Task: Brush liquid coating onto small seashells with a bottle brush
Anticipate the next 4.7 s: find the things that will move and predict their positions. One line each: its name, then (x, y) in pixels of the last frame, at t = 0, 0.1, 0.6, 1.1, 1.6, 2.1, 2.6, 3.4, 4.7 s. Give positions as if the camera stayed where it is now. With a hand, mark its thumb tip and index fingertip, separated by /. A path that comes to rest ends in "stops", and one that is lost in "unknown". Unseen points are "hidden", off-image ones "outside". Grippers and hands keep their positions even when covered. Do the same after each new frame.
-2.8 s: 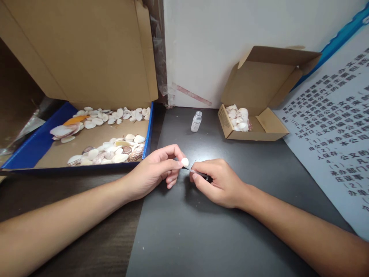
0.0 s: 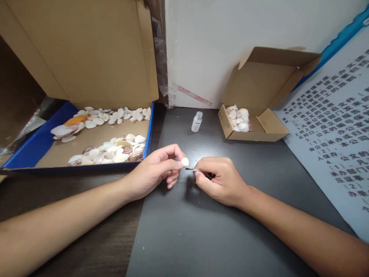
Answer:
right hand: (197, 174)/(203, 184) (199, 174)/(204, 184) (201, 173)/(206, 184) (199, 174)/(205, 184) (202, 170)/(214, 178) (200, 174)/(213, 181) (203, 170)/(218, 178) (202, 172)/(216, 180) (202, 169)/(214, 176)

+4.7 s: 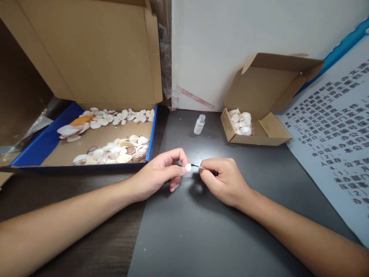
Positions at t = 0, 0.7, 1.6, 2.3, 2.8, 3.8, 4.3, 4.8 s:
thin applicator brush with black cap handle: (205, 169) (204, 177) (206, 169) (207, 172) (205, 177) (204, 176) (204, 171) (207, 167)
right hand: (204, 172)/(217, 179) (203, 179)/(215, 188) (206, 171)/(220, 179) (206, 175)/(217, 185) (204, 177)/(214, 187) (201, 176)/(207, 188) (202, 172)/(208, 185) (207, 170)/(209, 183)

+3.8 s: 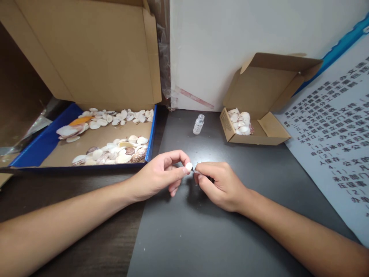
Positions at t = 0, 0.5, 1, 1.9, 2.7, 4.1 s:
thin applicator brush with black cap handle: (203, 175) (203, 171) (206, 167) (204, 170) (204, 168) (203, 173)
right hand: (200, 176)/(206, 187) (201, 172)/(207, 185) (205, 170)/(208, 182) (203, 172)/(205, 185) (204, 171)/(206, 184) (203, 175)/(211, 185)

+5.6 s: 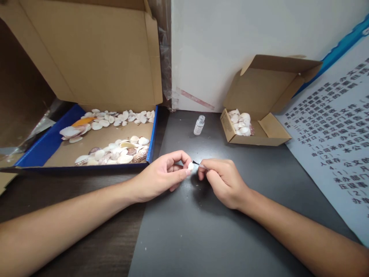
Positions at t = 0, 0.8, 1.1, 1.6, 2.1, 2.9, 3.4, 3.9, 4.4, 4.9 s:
small white seashell: (191, 166) (190, 168) (188, 164) (187, 162) (186, 161) (186, 159) (187, 160) stops
left hand: (197, 170)/(189, 170) (198, 171)/(186, 171) (196, 166)/(185, 167) (195, 164)/(185, 165) (194, 164)/(184, 164) (193, 160)/(184, 163) (194, 163)/(185, 164) (195, 168)/(186, 169) (195, 165)/(185, 166) (196, 165)/(184, 166)
right hand: (208, 172)/(205, 184) (205, 174)/(205, 186) (203, 173)/(197, 176) (200, 172)/(203, 170) (197, 171)/(201, 172) (204, 162)/(206, 167) (203, 163)/(205, 168) (205, 159)/(207, 169) (205, 167)/(205, 169) (205, 164)/(206, 169)

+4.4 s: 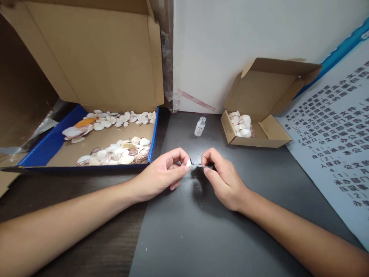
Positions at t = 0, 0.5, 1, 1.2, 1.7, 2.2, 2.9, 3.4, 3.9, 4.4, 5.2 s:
small white seashell: (189, 163) (189, 163) (189, 164) (190, 164) (189, 163) (189, 161) (187, 161) (143, 155) hidden hidden hidden
left hand: (196, 166)/(186, 167) (197, 166)/(185, 167) (196, 167)/(187, 168) (196, 167)/(187, 168) (196, 165)/(187, 168) (195, 162)/(187, 165) (193, 164)/(186, 165) (141, 153)/(134, 162) (98, 149)/(90, 157) (92, 136)/(88, 136) (116, 125)/(112, 125)
right hand: (206, 168)/(206, 170) (206, 165)/(207, 170) (208, 165)/(209, 171) (212, 165)/(215, 174) (213, 160)/(215, 170) (210, 164)/(215, 174) (209, 157)/(212, 167) (206, 159)/(210, 172) (206, 159)/(211, 174) (203, 159)/(206, 170) (200, 162)/(203, 176)

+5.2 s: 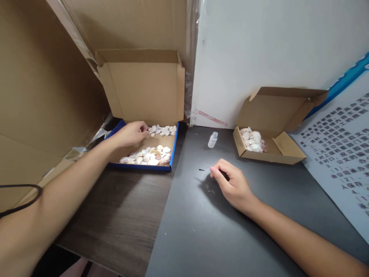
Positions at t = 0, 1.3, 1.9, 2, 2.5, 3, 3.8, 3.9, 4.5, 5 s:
thin applicator brush with black cap handle: (214, 172) (225, 187) (224, 191) (224, 191) (223, 191) (225, 188) (225, 193) (226, 193) (225, 196) (223, 197)
left hand: (150, 135)/(147, 135) (212, 183)/(203, 186) (209, 190)/(204, 193) stops
right hand: (212, 168)/(214, 180) (228, 188)/(229, 201) (225, 191)/(228, 203) (224, 191)/(227, 203) (225, 190)/(226, 199) (224, 189)/(224, 198) (223, 191)/(227, 203) (223, 192)/(228, 205) (224, 194)/(226, 206) (222, 196)/(223, 206)

